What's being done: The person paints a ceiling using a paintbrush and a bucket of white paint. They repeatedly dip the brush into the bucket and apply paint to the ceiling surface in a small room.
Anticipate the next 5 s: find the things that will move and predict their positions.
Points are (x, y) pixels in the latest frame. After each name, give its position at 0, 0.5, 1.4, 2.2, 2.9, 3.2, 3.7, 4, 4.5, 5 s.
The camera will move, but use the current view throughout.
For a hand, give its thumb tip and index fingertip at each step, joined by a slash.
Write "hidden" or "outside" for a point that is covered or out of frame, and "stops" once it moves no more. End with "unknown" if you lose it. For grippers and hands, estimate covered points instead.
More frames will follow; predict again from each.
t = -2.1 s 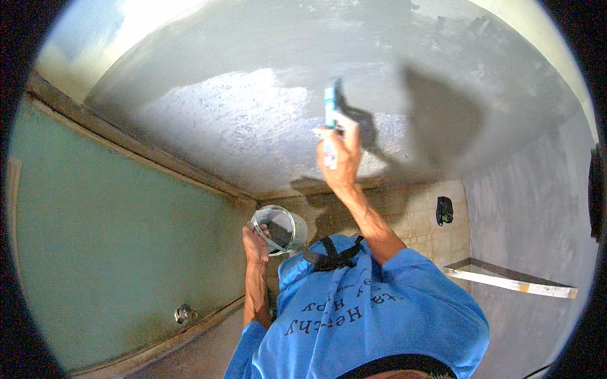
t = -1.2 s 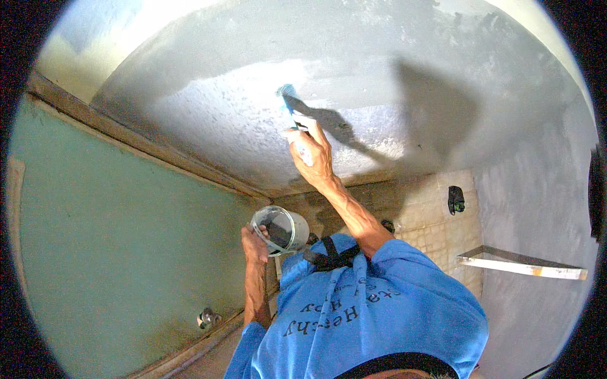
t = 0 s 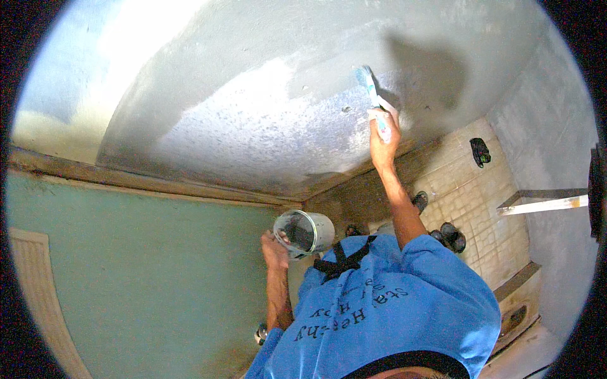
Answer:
blue and white paintbrush: (374, 97) (294, 136) (373, 73) (352, 73) (317, 83) (286, 81) (309, 95) (346, 90) (302, 98) (323, 72)
right hand: (370, 119)/(368, 113) (306, 157)/(300, 154) (365, 94)/(367, 84) (341, 98)/(341, 86) (325, 100)/(325, 91) (283, 122)/(279, 115) (316, 112)/(316, 103) (339, 111)/(340, 101) (310, 118)/(308, 109) (321, 94)/(318, 83)

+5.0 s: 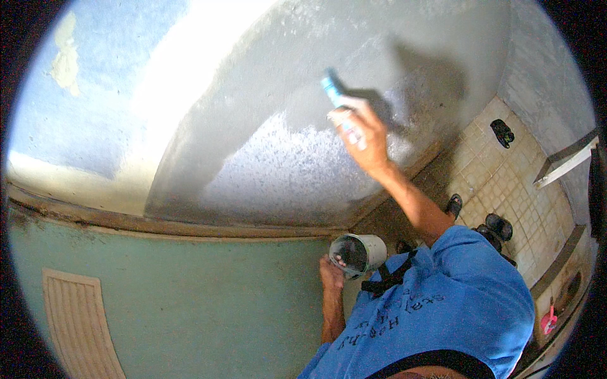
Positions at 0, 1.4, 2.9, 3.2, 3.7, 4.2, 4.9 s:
blue and white paintbrush: (339, 101) (421, 48) (353, 207) (357, 208) (360, 201) (368, 204) (397, 192)
small white bucket of grey paint: (357, 254) (359, 253) (358, 228) (356, 228) (354, 223) (355, 223) (369, 216)
left hand: (324, 256)/(334, 254) (327, 253)/(337, 252) (323, 217)/(342, 209) (325, 216)/(343, 208) (324, 215)/(341, 207) (331, 214)/(345, 207) (348, 220)/(356, 212)
right hand: (343, 122)/(337, 113) (425, 56)/(424, 48) (356, 212)/(352, 207) (356, 218)/(352, 216) (362, 204)/(360, 195) (372, 206)/(370, 196) (409, 196)/(406, 186)

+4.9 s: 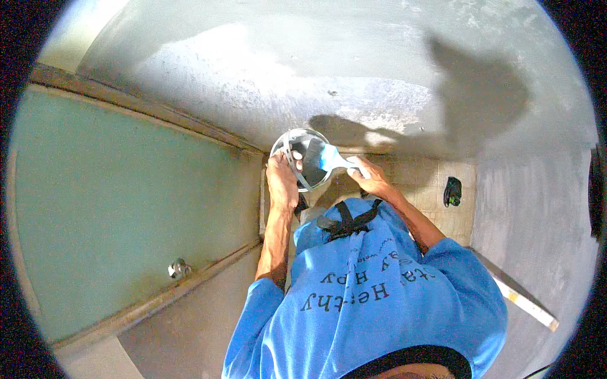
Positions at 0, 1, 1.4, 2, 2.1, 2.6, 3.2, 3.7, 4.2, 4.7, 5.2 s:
blue and white paintbrush: (338, 160) (392, 110) (328, 110) (363, 106) (342, 108) (335, 101) (408, 119) (432, 136) (366, 108) (411, 118) (339, 92)
small white bucket of grey paint: (303, 160) (288, 172) (284, 182) (279, 186) (278, 186) (281, 186) (285, 184) (286, 187) (282, 189) (282, 189) (268, 191)
left hand: (276, 153)/(289, 150) (258, 164)/(268, 162) (250, 178)/(261, 173) (245, 182)/(256, 175) (246, 182)/(257, 176) (245, 183)/(254, 181) (243, 177)/(254, 178) (243, 176)/(254, 179) (240, 178)/(254, 178) (245, 181)/(255, 181) (234, 186)/(245, 185)
right hand: (350, 170)/(349, 160) (394, 125)/(391, 126) (335, 123)/(335, 126) (367, 122)/(368, 124) (346, 124)/(348, 121) (339, 118)/(339, 106) (409, 136)/(413, 125) (428, 149)/(431, 144) (360, 128)/(370, 111) (403, 129)/(408, 121) (320, 105)/(345, 94)

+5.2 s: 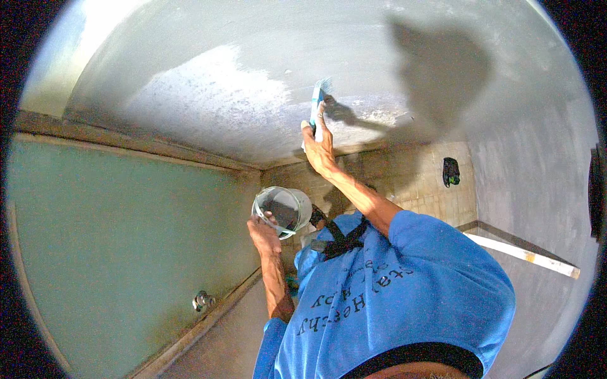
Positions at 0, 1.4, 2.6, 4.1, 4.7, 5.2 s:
blue and white paintbrush: (318, 105) (273, 129) (330, 122) (339, 121) (314, 128) (344, 125)
small white bucket of grey paint: (282, 211) (276, 218) (276, 226) stops
left hand: (251, 217)/(260, 212) (247, 225)/(255, 218) (243, 235)/(252, 230) (241, 241)/(248, 236) stops
right hand: (303, 125)/(324, 105) (278, 149)/(281, 127) (335, 136)/(335, 126) (345, 137)/(346, 124) (301, 141)/(319, 125) (349, 139)/(349, 132)

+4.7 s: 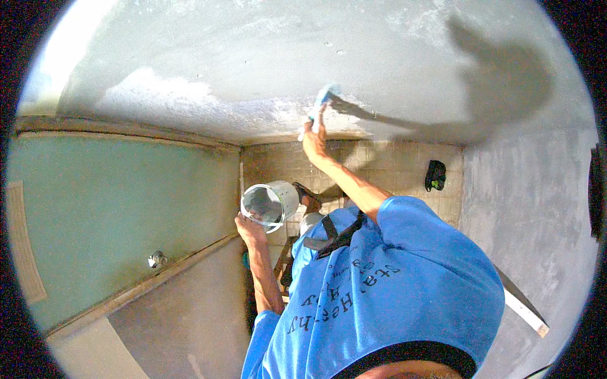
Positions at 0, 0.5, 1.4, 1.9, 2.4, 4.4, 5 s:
blue and white paintbrush: (320, 105) (351, 104) (340, 102) (376, 113) (337, 113) (363, 108) (312, 104)
left hand: (239, 212)/(247, 211) (238, 215)/(245, 212) (239, 219)/(245, 217) (236, 221)/(244, 216) (238, 215)/(246, 212) (250, 221)/(250, 215) (241, 218)/(249, 212)
right hand: (305, 118)/(325, 102) (356, 118)/(356, 111) (344, 116)/(346, 114) (369, 124)/(363, 124) (340, 129)/(337, 130) (367, 118)/(367, 117) (300, 115)/(303, 116)

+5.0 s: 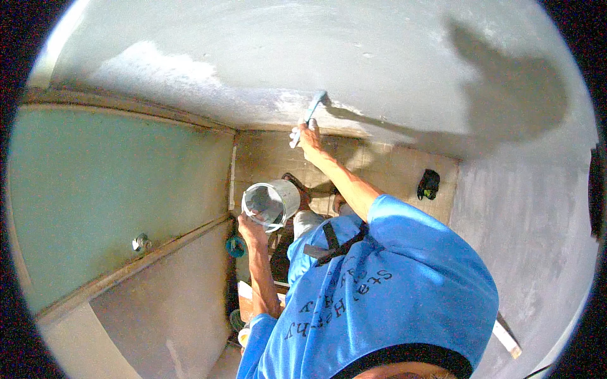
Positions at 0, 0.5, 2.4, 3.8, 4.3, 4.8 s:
blue and white paintbrush: (312, 112) (311, 106) (255, 182) (291, 119) (295, 121) (323, 117)
small white bucket of grey paint: (270, 204) (269, 206) (244, 202) (258, 180) (255, 191) (257, 191)
left hand: (242, 214)/(249, 209) (246, 215)/(252, 210) (227, 203)/(241, 194) (234, 190)/(244, 182) (236, 198)/(244, 193) (235, 201)/(243, 197)
right hand: (300, 122)/(303, 122) (318, 114)/(320, 114) (260, 183)/(261, 183) (295, 133)/(294, 138) (296, 134)/(299, 134) (325, 130)/(331, 130)

